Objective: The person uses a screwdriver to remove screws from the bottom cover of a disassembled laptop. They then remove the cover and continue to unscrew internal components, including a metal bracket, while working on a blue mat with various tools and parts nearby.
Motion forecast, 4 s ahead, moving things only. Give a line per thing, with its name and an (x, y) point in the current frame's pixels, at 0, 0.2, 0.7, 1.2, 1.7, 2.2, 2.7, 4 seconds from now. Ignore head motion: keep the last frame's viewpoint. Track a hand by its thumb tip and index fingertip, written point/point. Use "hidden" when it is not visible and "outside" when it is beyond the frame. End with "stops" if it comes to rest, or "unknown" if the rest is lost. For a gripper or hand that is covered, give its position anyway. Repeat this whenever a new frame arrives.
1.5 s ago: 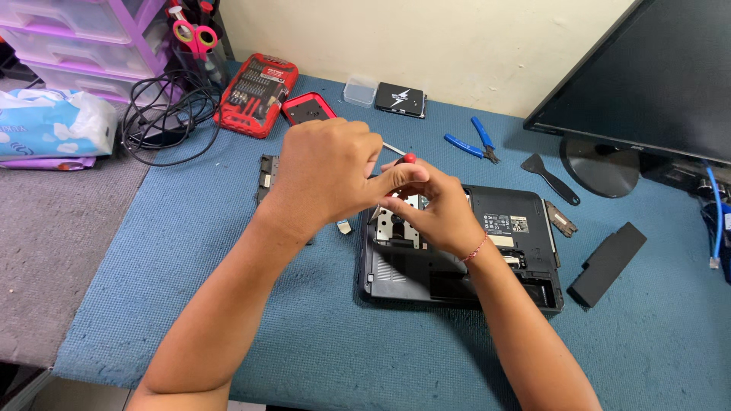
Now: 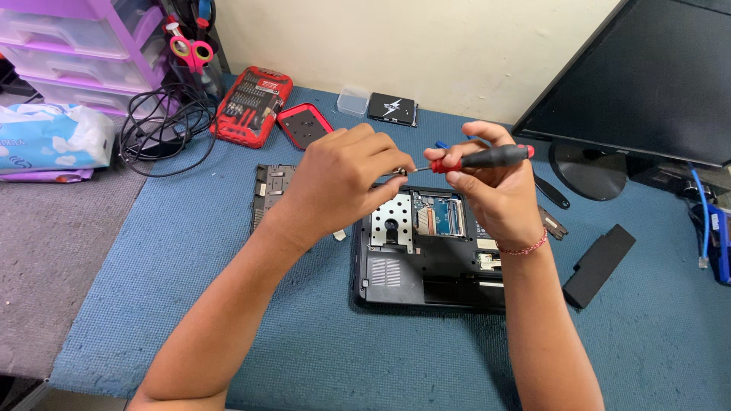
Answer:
red and black screwdriver: (476, 159) (476, 159) (477, 159) (474, 158) (473, 146) (488, 143) (384, 124) (372, 131)
left hand: (405, 175)/(405, 168) (403, 182)/(403, 165) (406, 169)/(397, 171) (400, 170)/(395, 169) (417, 195)/(408, 162) (380, 165)/(387, 170) (362, 156)/(376, 169) (374, 116)/(396, 108)
right hand: (444, 178)/(465, 128) (445, 178)/(464, 129) (446, 178)/(464, 130) (445, 179)/(460, 135) (450, 166)/(464, 138) (474, 146)/(494, 128) (374, 133)/(382, 115) (360, 151)/(384, 143)

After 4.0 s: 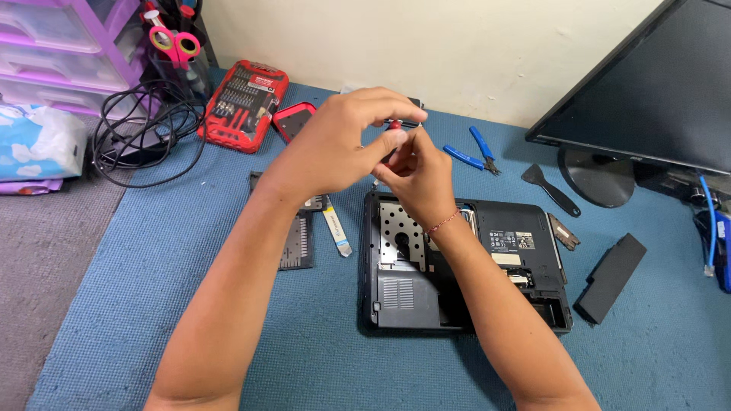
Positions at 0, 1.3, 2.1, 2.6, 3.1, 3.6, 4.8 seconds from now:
left hand: (399, 132)/(424, 123) (395, 126)/(411, 129) (416, 137)/(386, 133) (401, 132)/(408, 124) (408, 147)/(380, 134) (396, 135)/(432, 95) (402, 138)/(421, 112)
right hand: (371, 162)/(399, 155) (388, 167)/(379, 171) (371, 165)/(382, 156) (383, 158)/(378, 145) (370, 173)/(383, 177) (383, 168)/(380, 150) (377, 166)/(389, 136)

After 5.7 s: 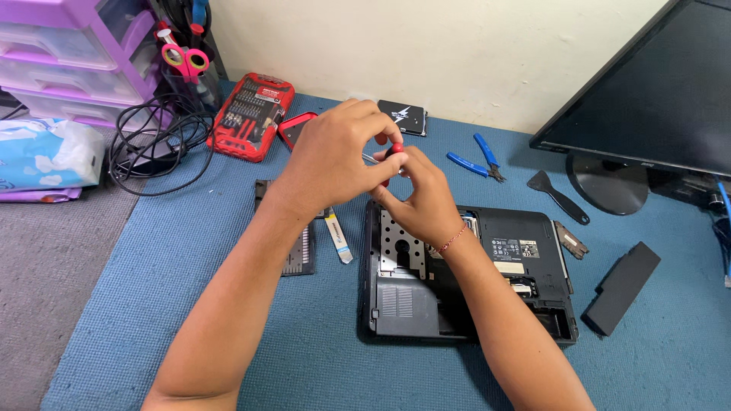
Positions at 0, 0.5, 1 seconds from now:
red and black screwdriver: (391, 163) (397, 165) (459, 127)
left hand: (400, 157)/(395, 146) (415, 139)/(384, 151) (372, 163)/(378, 155)
right hand: (367, 183)/(373, 157) (382, 179)/(391, 160) (442, 139)/(463, 104)

